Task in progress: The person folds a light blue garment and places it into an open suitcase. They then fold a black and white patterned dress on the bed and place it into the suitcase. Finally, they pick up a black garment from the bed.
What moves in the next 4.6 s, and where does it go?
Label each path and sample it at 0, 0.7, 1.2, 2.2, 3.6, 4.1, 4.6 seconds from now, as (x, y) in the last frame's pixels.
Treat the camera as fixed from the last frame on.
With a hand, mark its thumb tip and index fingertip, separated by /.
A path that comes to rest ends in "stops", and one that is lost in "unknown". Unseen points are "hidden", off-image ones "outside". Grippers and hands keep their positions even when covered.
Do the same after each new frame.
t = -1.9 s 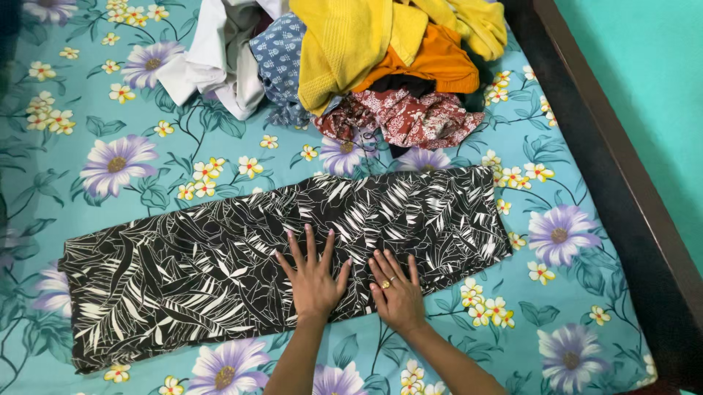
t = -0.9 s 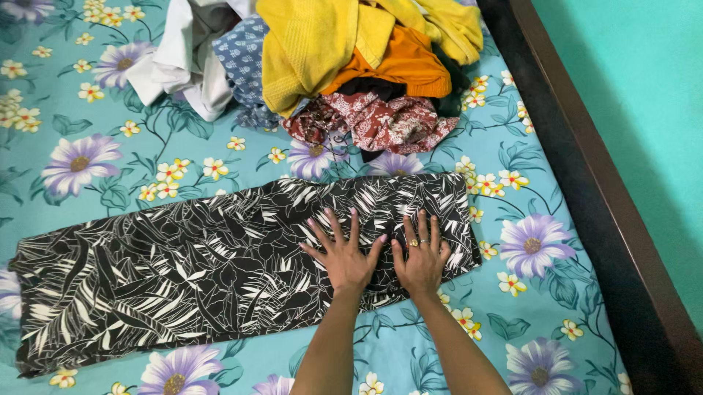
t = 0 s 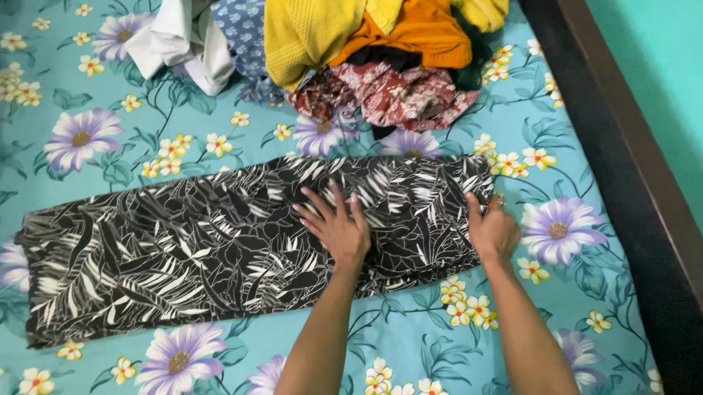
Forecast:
black and white leaf-patterned dress: (261, 244) (261, 244) (261, 244) (261, 244) (227, 243) (290, 227) (295, 225)
left hand: (355, 196)/(331, 175) (298, 208)/(276, 179) (167, 230)/(137, 204) (75, 225)/(56, 203) (49, 247)/(58, 248) (208, 229)/(175, 197) (221, 240)/(217, 215)
right hand: (470, 195)/(492, 203) (345, 206)/(352, 177) (339, 207)/(355, 177) (110, 243)/(120, 203) (131, 234)/(144, 205) (205, 185)/(205, 176) (231, 191)/(241, 182)

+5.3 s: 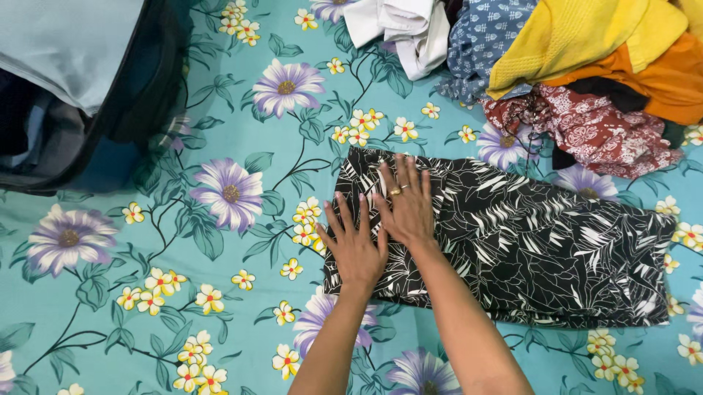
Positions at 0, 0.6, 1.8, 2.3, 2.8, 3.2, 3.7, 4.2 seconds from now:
black and white leaf-patterned dress: (494, 239) (480, 228) (405, 216) stops
left hand: (382, 227)/(360, 196) (347, 157)/(333, 151) (396, 209)/(390, 178) (449, 230)/(446, 201) (503, 281)/(508, 248) (501, 263)/(500, 253) (395, 190)/(376, 159) (339, 187)/(332, 157)
right hand: (374, 193)/(382, 160) (383, 188)/(395, 159) (435, 217)/(451, 186) (510, 272)/(514, 229) (541, 302)/(534, 288) (501, 220)/(515, 191) (446, 202)/(473, 180) (357, 185)/(377, 160)

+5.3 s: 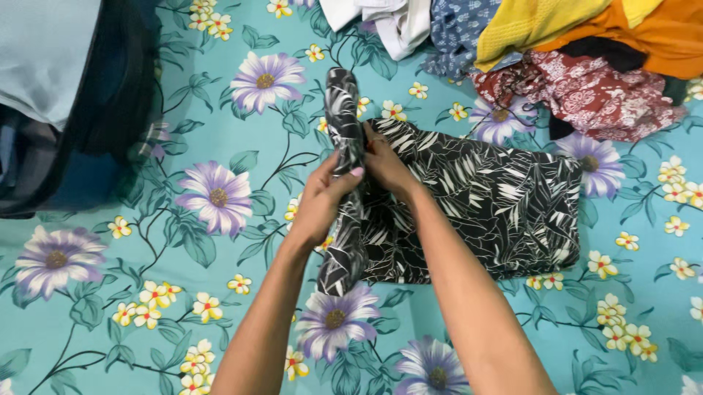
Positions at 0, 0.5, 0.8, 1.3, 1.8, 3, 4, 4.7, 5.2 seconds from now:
black and white leaf-patterned dress: (439, 203) (466, 206) (470, 207) (476, 203) (467, 192) (458, 206) (437, 203) (428, 203) (419, 189)
left hand: (361, 174)/(363, 144) (487, 215)/(476, 165) (496, 219)/(486, 187) (435, 210)/(411, 179) (429, 200)/(405, 169) (498, 233)/(480, 193) (415, 184)/(441, 185) (413, 176)/(360, 154) (438, 184)/(427, 164)
right hand: (358, 149)/(364, 129) (514, 143)/(480, 142) (487, 157)/(502, 158) (398, 157)/(406, 127) (380, 109)/(387, 114) (540, 193)/(596, 186) (429, 214)/(455, 179) (433, 175)/(464, 143) (440, 151)/(463, 135)

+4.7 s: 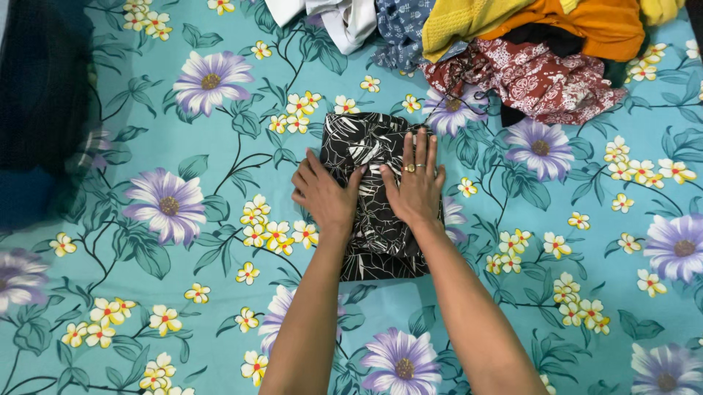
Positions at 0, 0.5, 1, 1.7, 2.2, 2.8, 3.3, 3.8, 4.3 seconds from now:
black and white leaf-patterned dress: (381, 195) (370, 182) (383, 194) (395, 201) (369, 187) (369, 194) stops
left hand: (363, 169)/(309, 150) (381, 176)/(372, 157) (405, 220)/(425, 187) (357, 190)/(320, 159) (334, 163)/(316, 119) (342, 162)/(334, 135) (342, 163)/(332, 134) (344, 166)/(327, 134) (348, 165)/(283, 137)
right hand: (384, 167)/(412, 133) (388, 143)/(412, 126) (430, 196)/(411, 190) (462, 133)/(453, 134) (428, 168)/(432, 162) (360, 161)/(371, 134) (429, 136)/(428, 137) (362, 178)/(365, 155) (427, 158)/(449, 146)

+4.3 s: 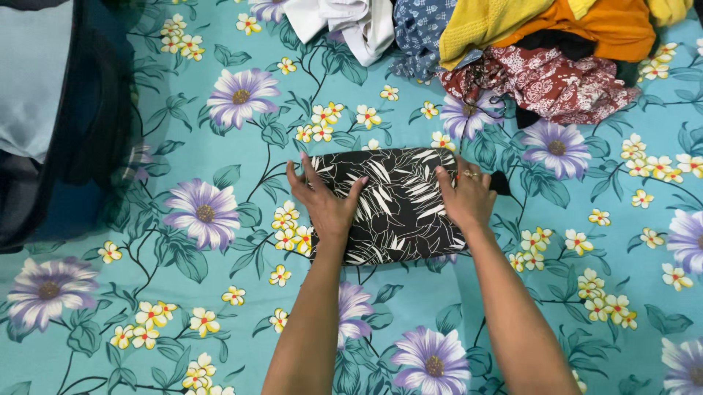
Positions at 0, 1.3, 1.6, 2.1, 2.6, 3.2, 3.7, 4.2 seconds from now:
black and white leaf-patterned dress: (387, 206) (354, 163) (360, 166) (355, 170) (355, 170) (353, 163) stops
left hand: (365, 178)/(304, 154) (312, 157)/(280, 153) (315, 158)/(284, 152) (317, 151)/(288, 157) (318, 155)/(289, 151) (314, 146)/(285, 141) (300, 140)/(281, 152) (297, 137)/(280, 154)
right hand: (439, 170)/(459, 157) (457, 142)/(454, 140) (437, 124)/(454, 121) (383, 150)/(408, 161) (391, 147)/(409, 167) (398, 138)/(415, 163) stops

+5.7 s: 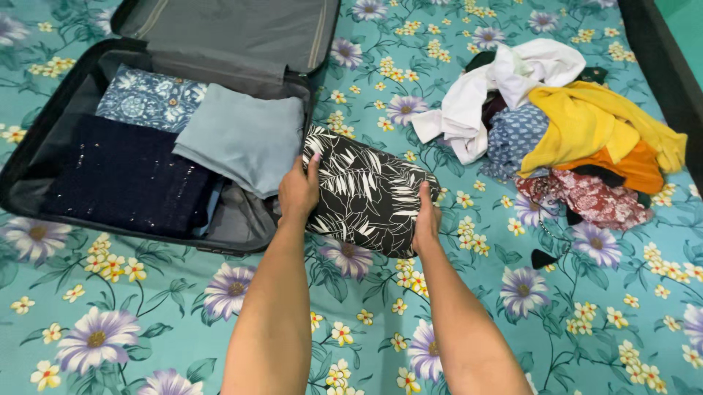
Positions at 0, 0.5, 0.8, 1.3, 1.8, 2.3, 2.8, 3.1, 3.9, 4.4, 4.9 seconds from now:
black and white leaf-patterned dress: (366, 192) (287, 174) (235, 169) (224, 184) (221, 195) (201, 185) (212, 194) stops
left hand: (315, 156)/(306, 157) (225, 134)/(223, 138) (165, 128)/(170, 134) (154, 146)/(163, 157) (160, 158)/(167, 168) (178, 150)/(162, 122) (185, 156)/(161, 131) (200, 165)/(186, 134) (217, 172)/(206, 138) (276, 185)/(257, 147) (354, 201)/(349, 155)
right hand: (427, 184)/(411, 190) (350, 165)/(340, 177) (297, 155)/(294, 169) (282, 177)/(285, 189) (266, 207)/(275, 208) (222, 176)/(228, 162) (206, 181)/(234, 153) (210, 184)/(235, 155) (225, 176)/(247, 148) (294, 180)/(304, 152) (348, 191)/(352, 165)

